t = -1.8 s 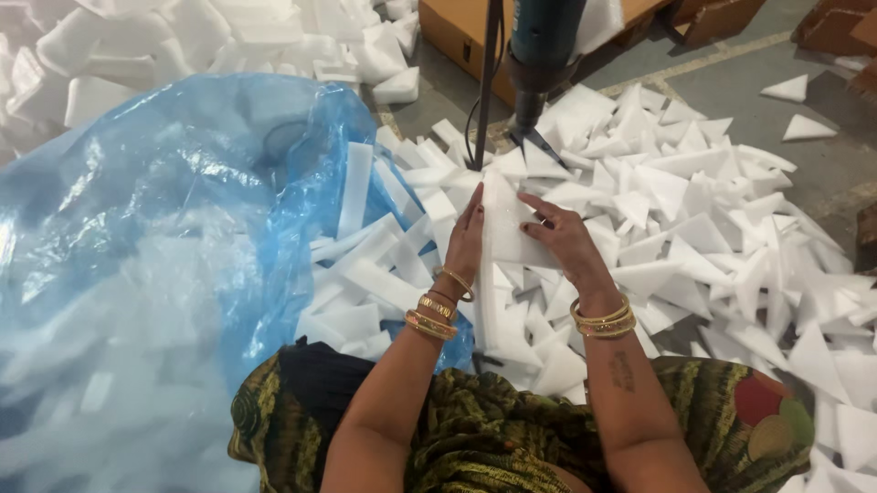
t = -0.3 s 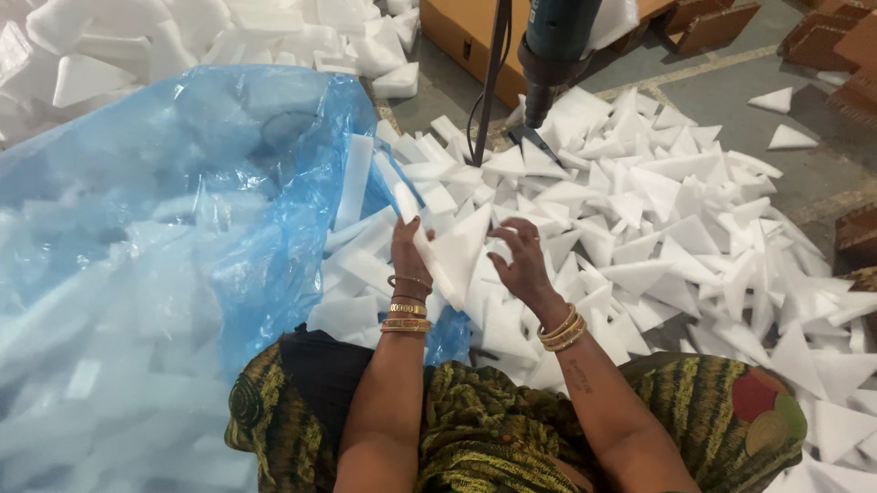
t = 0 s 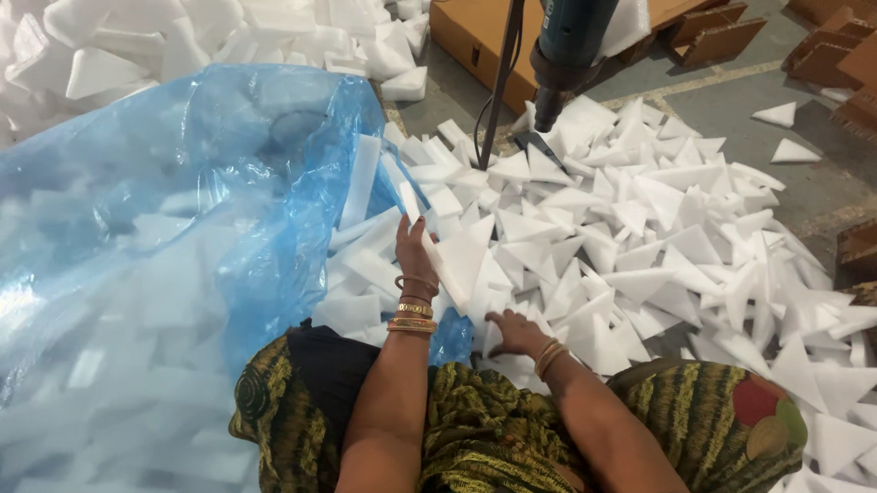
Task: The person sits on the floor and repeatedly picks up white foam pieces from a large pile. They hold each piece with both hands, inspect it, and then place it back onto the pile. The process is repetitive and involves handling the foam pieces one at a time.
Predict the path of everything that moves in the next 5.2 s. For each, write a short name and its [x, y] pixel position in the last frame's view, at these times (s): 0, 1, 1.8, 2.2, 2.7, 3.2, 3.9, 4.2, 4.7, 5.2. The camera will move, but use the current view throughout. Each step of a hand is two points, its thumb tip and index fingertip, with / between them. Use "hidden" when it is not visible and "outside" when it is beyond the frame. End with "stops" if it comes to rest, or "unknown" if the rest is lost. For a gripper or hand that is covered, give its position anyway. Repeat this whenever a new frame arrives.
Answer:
white foam strip with attached triangle: [438, 246] [467, 269] [473, 269] [481, 277] [487, 277] [507, 242] [507, 257] [501, 269] [501, 269] [493, 265]
white foam triangle: hidden [519, 236] [511, 231] [509, 244] [514, 246] [531, 209] [538, 223] [532, 232] [532, 236] [524, 238]
left hand: [422, 220]/[410, 211] [463, 235]/[450, 218] [470, 232]/[463, 213] [480, 237]/[477, 217] [483, 233]/[482, 216] [503, 188]/[510, 183] [502, 206]/[504, 179] [497, 222]/[495, 193] [499, 221]/[495, 192] [500, 215]/[488, 187]
right hand: [491, 352]/[489, 318] [538, 235]/[559, 220] [527, 233]/[528, 211] [520, 244]/[513, 226] [523, 245]/[518, 217] [544, 207]/[537, 183] [543, 213]/[541, 185] [534, 226]/[533, 194] [537, 225]/[534, 196] [539, 226]/[531, 204]

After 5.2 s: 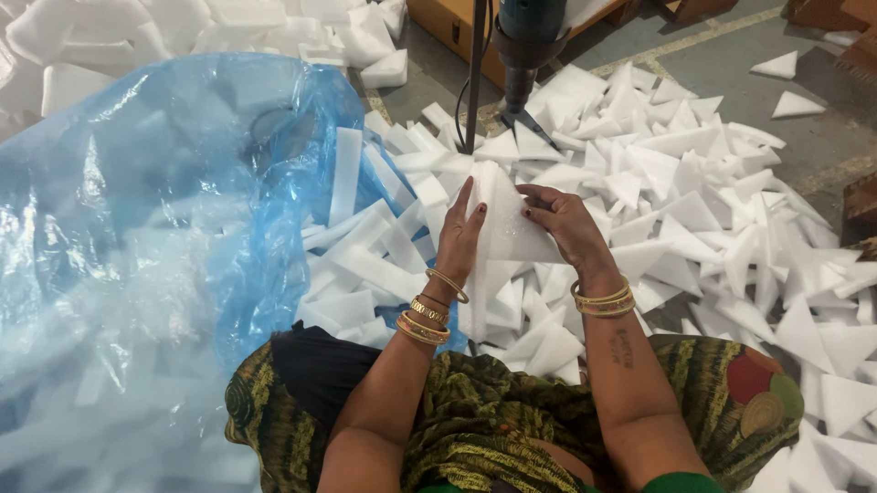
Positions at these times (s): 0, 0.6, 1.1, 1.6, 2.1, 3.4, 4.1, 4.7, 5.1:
white foam strip with attached triangle: [481, 257] [467, 254] [470, 262] [481, 265] [505, 207] [500, 266] [506, 269] [493, 268] [495, 271]
white foam triangle: [511, 227] [504, 228] [508, 229] [508, 230] [532, 173] [520, 230] [522, 234] [522, 235] [525, 220]
left hand: [484, 206]/[470, 177] [453, 196]/[424, 173] [469, 205]/[472, 185] [476, 206]/[480, 189] [492, 141]/[506, 141] [490, 206]/[492, 179] [489, 206]/[490, 180] [510, 214]/[495, 178] [492, 210]/[529, 208]
right hand: [525, 213]/[516, 192] [511, 214]/[505, 198] [514, 211]/[506, 196] [516, 210]/[510, 195] [539, 147]/[529, 141] [522, 209]/[518, 185] [518, 210]/[515, 187] [539, 203]/[527, 188] [572, 199]/[540, 181]

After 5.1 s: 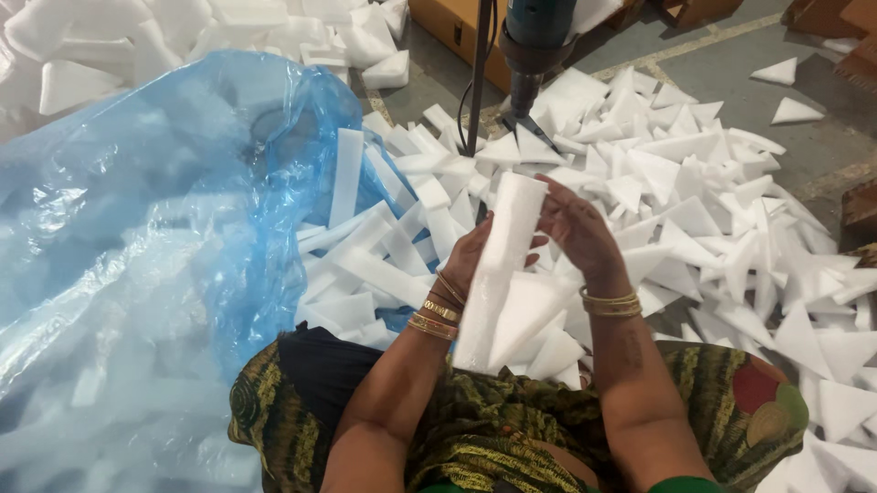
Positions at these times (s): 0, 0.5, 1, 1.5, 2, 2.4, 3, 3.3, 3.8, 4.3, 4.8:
white foam strip with attached triangle: [493, 274] [497, 257] [511, 231] [509, 251] [514, 256] [514, 248] [499, 186] [508, 233] [518, 259] [522, 264] [512, 242]
left hand: [491, 214]/[528, 211] [479, 217]/[507, 210] [494, 233]/[479, 188] [506, 254]/[499, 202] [509, 260]/[502, 209] [508, 251]/[502, 200] [494, 180]/[486, 131] [503, 234]/[496, 184] [512, 261]/[512, 209] [518, 270]/[527, 217] [505, 243]/[497, 188]
right hand: [571, 203]/[539, 185] [556, 200]/[540, 177] [568, 188]/[563, 173] [532, 203]/[518, 196] [531, 207]/[521, 201] [533, 198]/[520, 193] [520, 132]/[508, 127] [518, 189]/[503, 167] [543, 202]/[520, 188] [570, 196]/[533, 178] [591, 185]/[545, 178]

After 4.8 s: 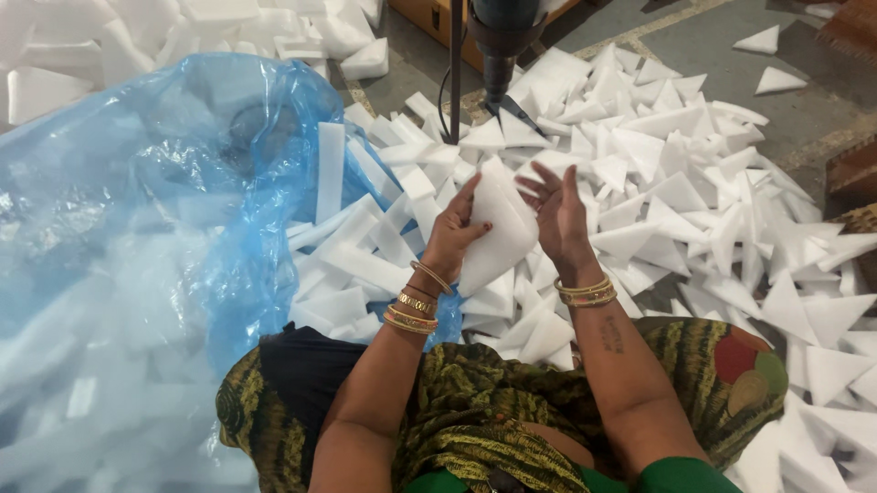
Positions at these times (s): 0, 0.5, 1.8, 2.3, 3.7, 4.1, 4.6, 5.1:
white foam strip with attached triangle: [499, 229] [478, 215] [501, 228] [498, 225] [492, 239] [494, 242] [503, 255] [485, 226]
left hand: [491, 230]/[481, 175] [455, 198]/[444, 165] [493, 229]/[486, 188] [489, 219]/[487, 184] [487, 235]/[490, 192] [492, 234]/[494, 189] [502, 237]/[508, 206] [476, 207]/[474, 173]
right hand: [575, 167]/[530, 162] [499, 237]/[500, 188] [527, 191]/[518, 177] [543, 176]/[512, 168] [520, 202]/[500, 179] [532, 203]/[506, 175] [548, 195]/[517, 165] [539, 186]/[511, 179]

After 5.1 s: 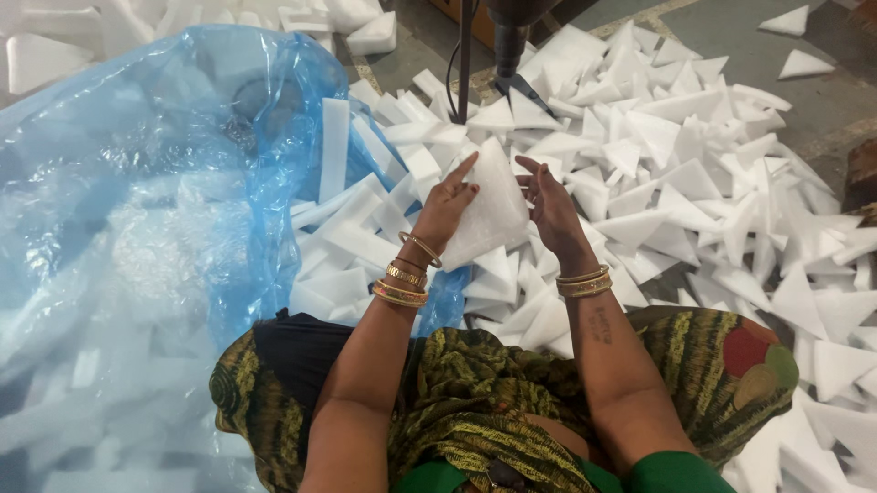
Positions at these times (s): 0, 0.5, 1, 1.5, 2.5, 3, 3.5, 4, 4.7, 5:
white foam strip with attached triangle: [488, 208] [497, 182] [406, 174] hidden hidden hidden hidden hidden hidden hidden
left hand: [479, 188]/[478, 152] [478, 195]/[471, 166] [382, 164]/[378, 163] [314, 142]/[291, 119] [448, 254]/[433, 229] [480, 266]/[472, 226] [483, 262]/[473, 239] [480, 251]/[467, 263] [496, 281]/[481, 258] [443, 255]/[433, 237]
right hand: [546, 167]/[517, 160] [522, 184]/[512, 163] [521, 198]/[515, 191] [503, 218]/[497, 209] [548, 257]/[564, 236] [566, 300]/[601, 278] [549, 268]/[582, 248] [508, 267]/[520, 243] [505, 268]/[507, 247] [516, 251]/[527, 243]

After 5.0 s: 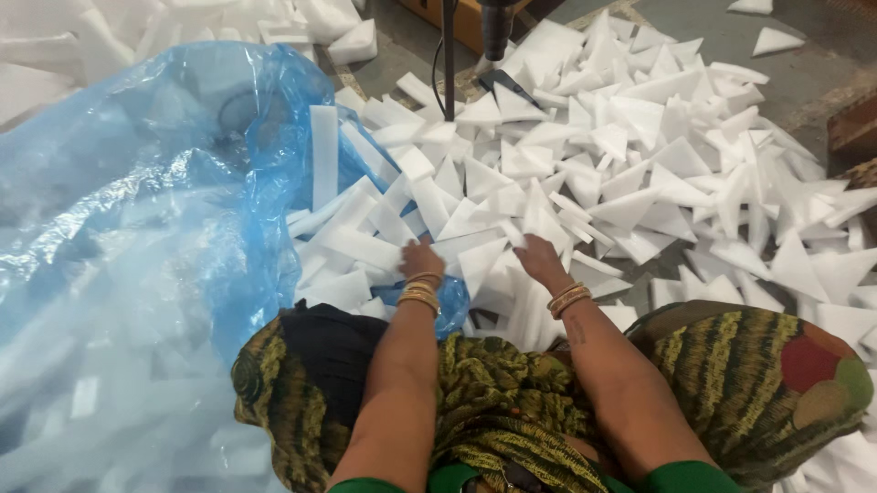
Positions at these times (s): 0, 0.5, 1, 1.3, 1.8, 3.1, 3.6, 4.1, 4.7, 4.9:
white foam strip: [360, 248] [350, 261] [459, 218] [470, 215] [473, 215] [471, 227] [474, 229] [494, 167] [487, 204] [482, 224]
white foam triangle: [541, 219] [538, 206] [522, 169] [496, 165] [495, 178] [497, 195] [499, 197] [521, 143] [517, 164] [508, 183]
left hand: [438, 257]/[427, 240] [406, 268]/[398, 260] [455, 198]/[441, 190] [467, 182]/[459, 168] [465, 175]/[449, 149] [457, 181]/[460, 161] [462, 184]/[461, 163] [465, 127]/[485, 123] [469, 156]/[474, 134] [465, 174]/[467, 150]
right hand: [511, 247]/[520, 239] [532, 212]/[538, 210] [518, 193]/[514, 187] [496, 181]/[489, 167] [501, 184]/[495, 158] [494, 192]/[498, 161] [493, 198]/[498, 168] [511, 141]/[504, 120] [510, 162]/[510, 137] [501, 179]/[497, 150]

